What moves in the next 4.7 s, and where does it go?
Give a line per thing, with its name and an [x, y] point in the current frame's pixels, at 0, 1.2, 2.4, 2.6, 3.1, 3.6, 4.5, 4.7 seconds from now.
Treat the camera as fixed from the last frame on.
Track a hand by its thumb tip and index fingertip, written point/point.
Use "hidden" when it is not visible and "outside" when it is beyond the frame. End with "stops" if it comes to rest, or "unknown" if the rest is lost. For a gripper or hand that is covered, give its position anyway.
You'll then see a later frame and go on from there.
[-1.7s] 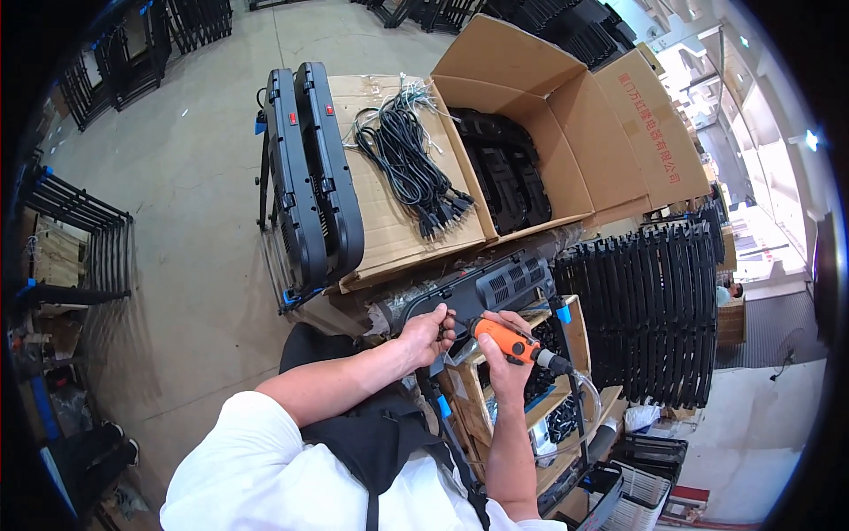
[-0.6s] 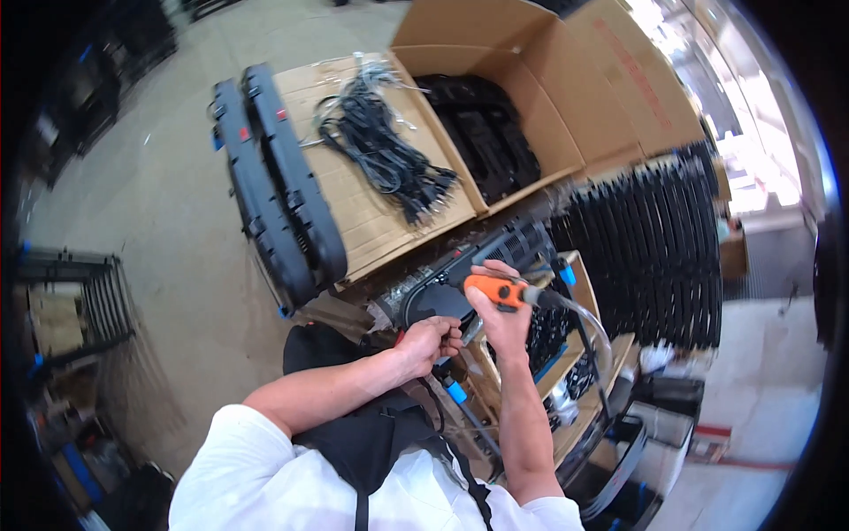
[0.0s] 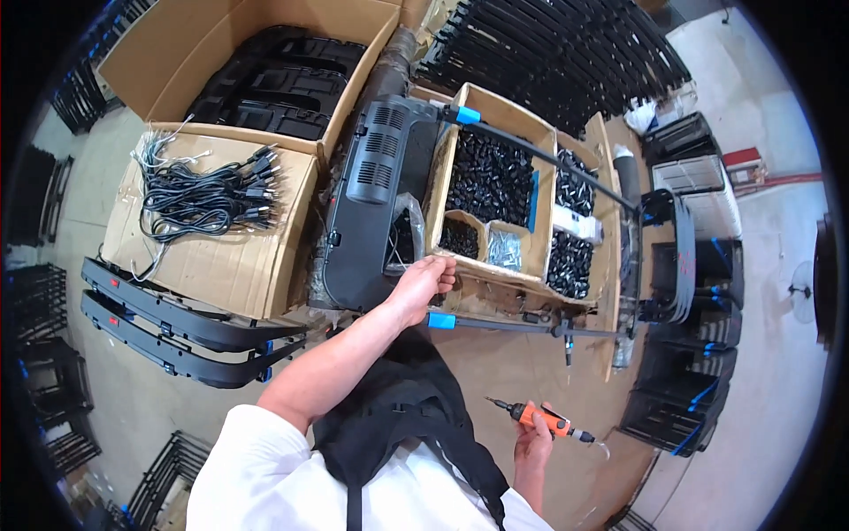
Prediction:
orange pneumatic screwdriver: [541, 419] [502, 302] [493, 306] stops
black metal frame with wide vented housing: [371, 199] [371, 199] [316, 245] [341, 250] [240, 370] [89, 490] [214, 321] [213, 311]
left hand: [444, 262]/[455, 265] [482, 303]/[456, 317] [426, 318]/[434, 316] [428, 309]/[436, 310] [379, 421]/[395, 389] [141, 494]/[132, 457] [140, 339]/[133, 328] [146, 324]/[136, 314]
right hand: [540, 415]/[547, 403] [505, 294]/[491, 294] [522, 139]/[526, 146] [528, 137]/[533, 144] unknown

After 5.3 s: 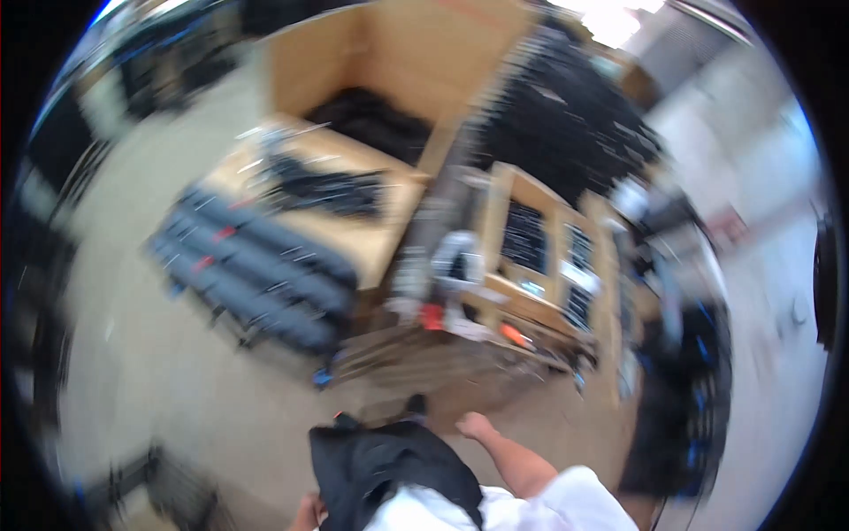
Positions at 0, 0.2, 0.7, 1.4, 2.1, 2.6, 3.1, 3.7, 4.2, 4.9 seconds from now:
black metal frame with narrow top and blue clips: hidden [668, 323] [668, 323] [658, 317] [661, 352] [658, 404] [640, 390] [595, 283] [542, 275] [510, 296]
left hand: [322, 491]/[325, 495] [292, 443]/[296, 445] [357, 388]/[356, 389] [430, 419]/[418, 415] [577, 356]/[571, 353] [655, 425]/[649, 429] [656, 409]/[648, 410] [508, 268]/[496, 271] [415, 244]/[399, 241] [423, 246]/[416, 229]
right hand: [456, 425]/[461, 424] [445, 422]/[446, 420] [590, 381]/[587, 379] [666, 331]/[662, 335] [669, 369]/[660, 374] [588, 458]/[576, 456] [601, 437]/[594, 432] [665, 381]/[662, 384] [629, 349]/[624, 348] [565, 375]/[569, 376]

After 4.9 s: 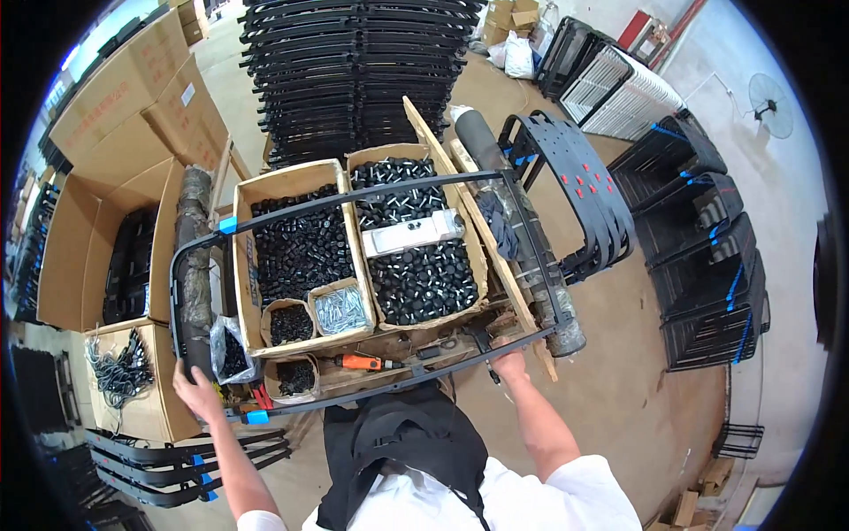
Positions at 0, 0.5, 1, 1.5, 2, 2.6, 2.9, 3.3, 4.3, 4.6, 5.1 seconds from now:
black metal frame with narrow top and blue clips: [371, 295] [397, 292] stops
black pneumatic tool with hose: [483, 345] [476, 337] [590, 385] [603, 351] [600, 357] [595, 361] [601, 363] [616, 341] [524, 251] [518, 254] [518, 258]
left hand: [192, 370]/[177, 362] [414, 332]/[417, 327] [578, 310]/[577, 309] [617, 313]/[610, 318] [607, 323]/[601, 327] [605, 326]/[599, 324] [613, 325]/[605, 326] [628, 300]/[620, 302] [519, 191]/[519, 202] [513, 195]/[513, 203] [506, 200]/[508, 212]
right hand: [487, 354]/[499, 346] [482, 350]/[488, 341] [589, 389]/[586, 385] [599, 340]/[596, 344] [591, 346]/[593, 342] [581, 349]/[581, 348] [585, 350]/[586, 348] [606, 332]/[605, 336] [528, 401]/[519, 402] [541, 386]/[530, 387] [535, 398]/[526, 396]

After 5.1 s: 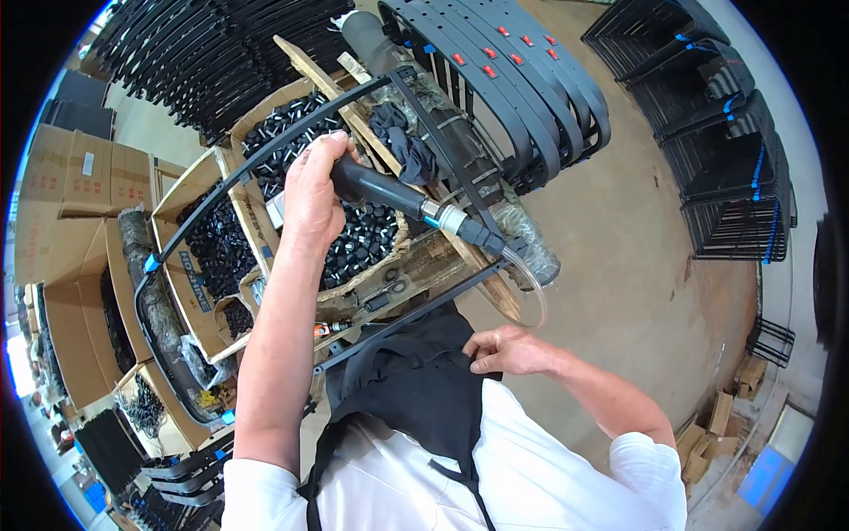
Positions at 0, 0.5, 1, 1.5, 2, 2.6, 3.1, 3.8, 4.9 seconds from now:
black pneumatic tool with hose: [398, 198] [399, 202] [382, 216] [374, 185] [412, 63] [423, 56] [429, 62] [414, 40] [233, 152]
left hand: [335, 136]/[351, 148] [343, 150]/[351, 158] [336, 163]/[346, 173] [334, 130]/[343, 138] [382, 10]/[387, 17] [390, 9]/[397, 16] [393, 11]/[401, 20] outside/[372, 8] [184, 131]/[196, 130]
right hand: [472, 368]/[469, 357] [479, 383]/[482, 373] [469, 379]/[469, 360] [419, 273]/[422, 219] [376, 66]/[388, 67] [386, 48]/[406, 55] [388, 56]/[398, 63] [370, 40]/[378, 41] [200, 168]/[218, 156]

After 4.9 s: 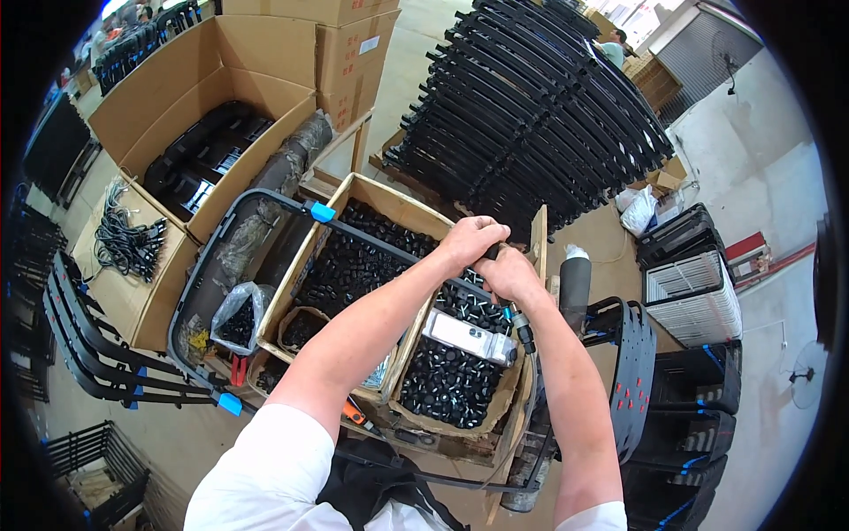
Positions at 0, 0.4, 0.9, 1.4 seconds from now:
black pneumatic tool with hose: [509, 299] [497, 301] [505, 294] [510, 340]
left hand: [506, 231]/[504, 240] [503, 239]/[501, 246] [509, 239]/[505, 249] [524, 274]/[520, 284]
right hand: [479, 266]/[490, 274] [470, 270]/[484, 284] [480, 280]/[478, 274] [490, 319]/[494, 319]

